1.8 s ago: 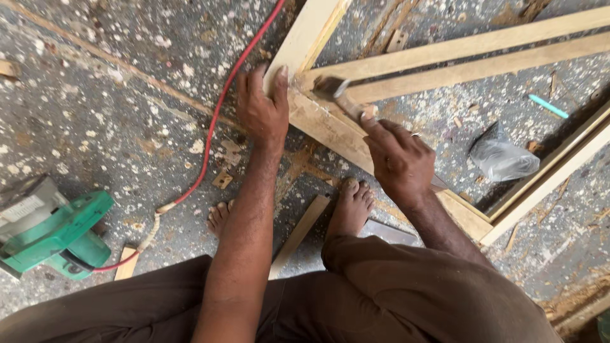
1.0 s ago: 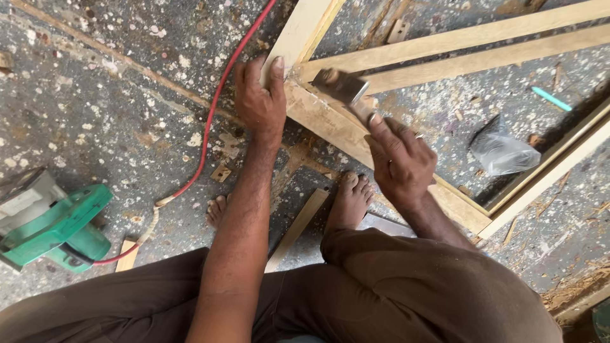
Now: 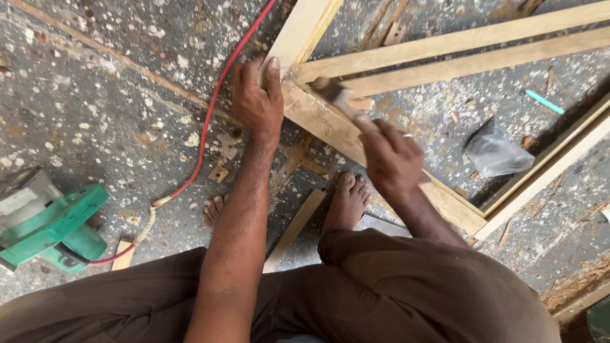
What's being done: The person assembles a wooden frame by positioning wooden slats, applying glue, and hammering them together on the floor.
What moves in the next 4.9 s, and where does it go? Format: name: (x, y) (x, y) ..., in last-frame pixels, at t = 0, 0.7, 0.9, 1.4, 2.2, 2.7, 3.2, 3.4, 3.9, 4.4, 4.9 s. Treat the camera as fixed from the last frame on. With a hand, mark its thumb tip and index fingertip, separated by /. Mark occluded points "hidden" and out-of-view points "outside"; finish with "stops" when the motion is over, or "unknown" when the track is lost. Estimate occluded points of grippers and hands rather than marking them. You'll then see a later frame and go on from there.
hammer with wooden handle: (355, 114) (341, 118) (362, 125) (351, 124) (480, 161) (503, 157) stops
left hand: (273, 70)/(265, 67) (269, 65)/(263, 63) (270, 67)/(265, 66) (270, 65)/(265, 63) (264, 65)/(263, 65) (270, 67)/(263, 65) (270, 70)/(266, 65) (277, 69)/(271, 62) (332, 105)/(323, 99) (401, 131)/(406, 124) (375, 116)/(388, 104)
right hand: (363, 137)/(364, 125) (363, 133)/(357, 123) (362, 136)/(363, 126) (368, 132)/(364, 123) (430, 176)/(444, 160) (503, 157)/(498, 156) (494, 151)/(492, 153) (493, 156)/(492, 156) (501, 152)/(501, 158) (462, 139)/(473, 126) (425, 138)/(444, 113)

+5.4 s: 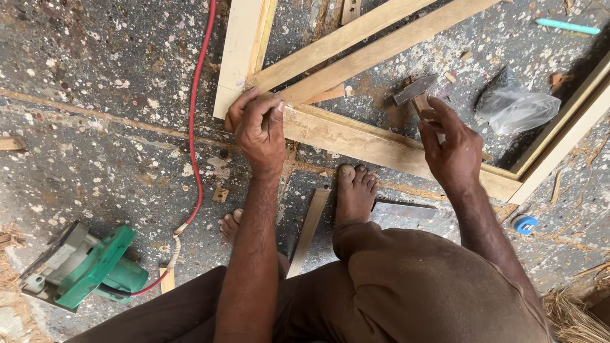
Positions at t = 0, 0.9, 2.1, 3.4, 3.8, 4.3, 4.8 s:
hammer with wooden handle: (426, 114) (430, 123) (404, 132) (325, 120) (331, 116) (320, 103) (329, 107)
left hand: (282, 104)/(278, 98) (279, 102)/(279, 97) (281, 103)/(280, 98) (285, 104)/(273, 101) (286, 100)/(273, 99) (243, 99)/(205, 98) (235, 105)/(215, 103)
right hand: (422, 122)/(431, 102) (420, 137)/(437, 118) (398, 152)/(412, 132) (339, 136)/(333, 119) (332, 134)/(329, 115) (338, 130)/(335, 112) (331, 131)/(329, 115)

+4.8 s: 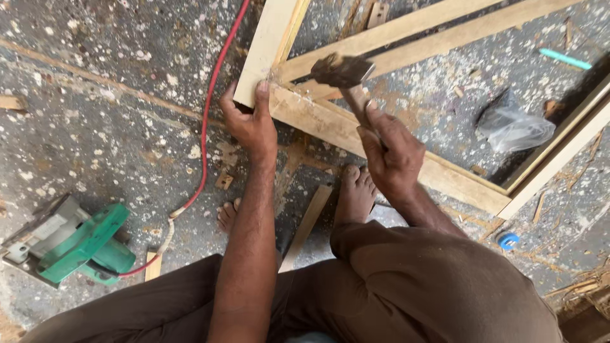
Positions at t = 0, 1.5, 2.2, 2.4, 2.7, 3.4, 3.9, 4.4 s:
hammer with wooden handle: (360, 105) (345, 116) (366, 107) (336, 120) (337, 117) (421, 128) (434, 142) (434, 142)
left hand: (262, 94)/(240, 90) (263, 93)/(241, 89) (265, 91)/(242, 87) (264, 90)/(241, 86) (264, 87)/(242, 83) (262, 96)/(238, 93) (377, 53)/(375, 49) outside
right hand: (358, 129)/(359, 112) (349, 139)/(350, 121) (355, 135)/(359, 115) (347, 140)/(346, 120) (347, 140)/(347, 117) (428, 146)/(442, 120) (524, 96)/(529, 83) (609, 74)/outside

